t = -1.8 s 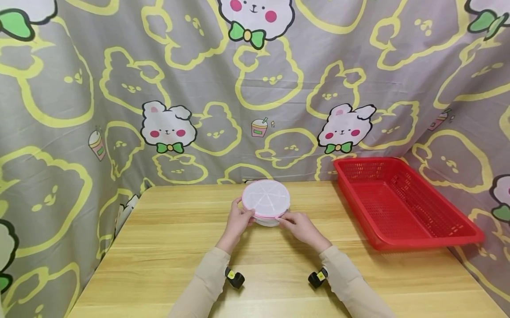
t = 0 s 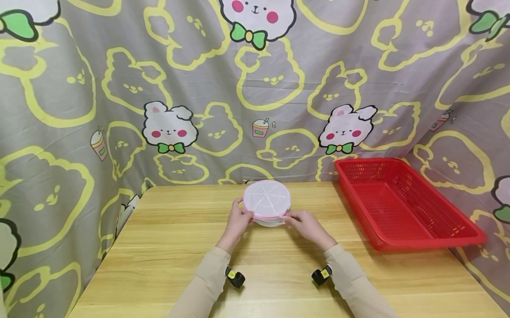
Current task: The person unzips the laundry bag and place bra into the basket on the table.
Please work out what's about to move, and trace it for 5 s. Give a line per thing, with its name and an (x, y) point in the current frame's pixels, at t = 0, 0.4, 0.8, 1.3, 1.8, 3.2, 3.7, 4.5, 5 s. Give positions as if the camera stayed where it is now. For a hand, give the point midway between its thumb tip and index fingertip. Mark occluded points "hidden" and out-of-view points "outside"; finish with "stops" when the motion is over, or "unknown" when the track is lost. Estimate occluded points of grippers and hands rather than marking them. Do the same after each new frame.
left hand: (248, 206) (249, 206) (248, 206) (248, 206) (248, 206) (248, 206) (247, 204) (242, 201) (238, 194)
right hand: (286, 223) (287, 222) (288, 222) (288, 220) (291, 220) (293, 220) (293, 219) (294, 215) (295, 207)

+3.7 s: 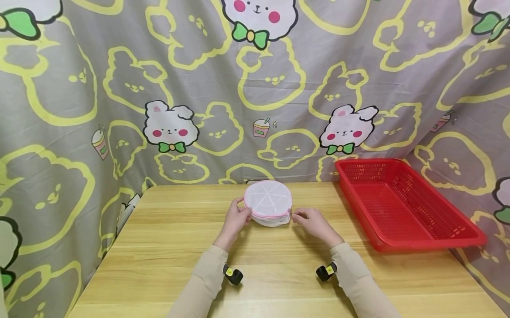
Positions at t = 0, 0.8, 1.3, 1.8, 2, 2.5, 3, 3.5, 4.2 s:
left hand: (247, 204) (243, 201) (238, 194) (243, 191) (245, 192) (247, 195) (246, 199) (245, 200) (243, 202)
right hand: (293, 219) (295, 215) (296, 207) (293, 206) (292, 206) (290, 205) (291, 203) (290, 199) (295, 199)

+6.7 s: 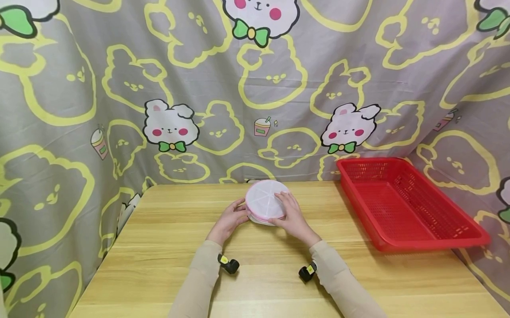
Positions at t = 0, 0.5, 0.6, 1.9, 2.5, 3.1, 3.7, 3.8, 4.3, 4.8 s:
right hand: (272, 209) (273, 208) (272, 209) (273, 202) (277, 202) (281, 199) (282, 198) (282, 197) (285, 195) (290, 191)

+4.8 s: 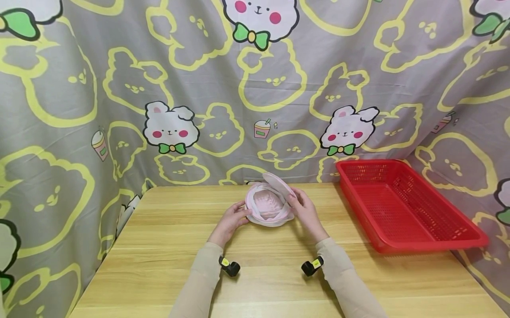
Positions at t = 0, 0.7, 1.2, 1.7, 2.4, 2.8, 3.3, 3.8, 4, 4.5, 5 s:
right hand: (290, 193) (301, 188) (309, 188) (321, 188) (328, 189) (330, 192) (331, 196) (327, 201) (326, 201) (328, 198) (328, 191)

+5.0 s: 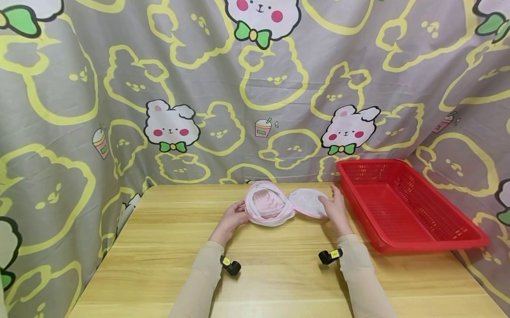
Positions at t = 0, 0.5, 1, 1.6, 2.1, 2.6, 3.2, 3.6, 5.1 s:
right hand: (328, 191) (325, 186) (320, 184) (306, 184) (291, 185) (277, 188) (269, 195) (267, 200) (267, 205)

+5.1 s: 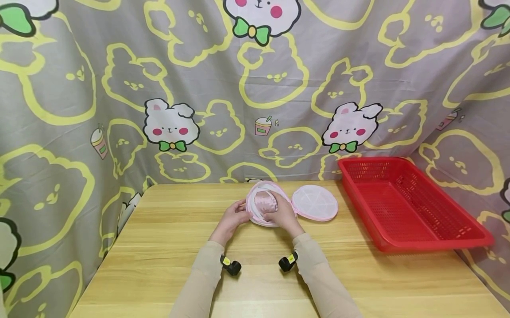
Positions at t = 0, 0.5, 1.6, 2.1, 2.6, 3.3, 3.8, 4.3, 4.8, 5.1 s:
pale pink bra: (267, 203) (268, 202) (271, 198) (270, 199) (269, 201) (268, 203) (271, 201) (274, 199) (278, 195) (281, 194)
right hand: (268, 205) (271, 204) (273, 201) (272, 202) (271, 205) (270, 206) (271, 204) (275, 200) (280, 197) (283, 195)

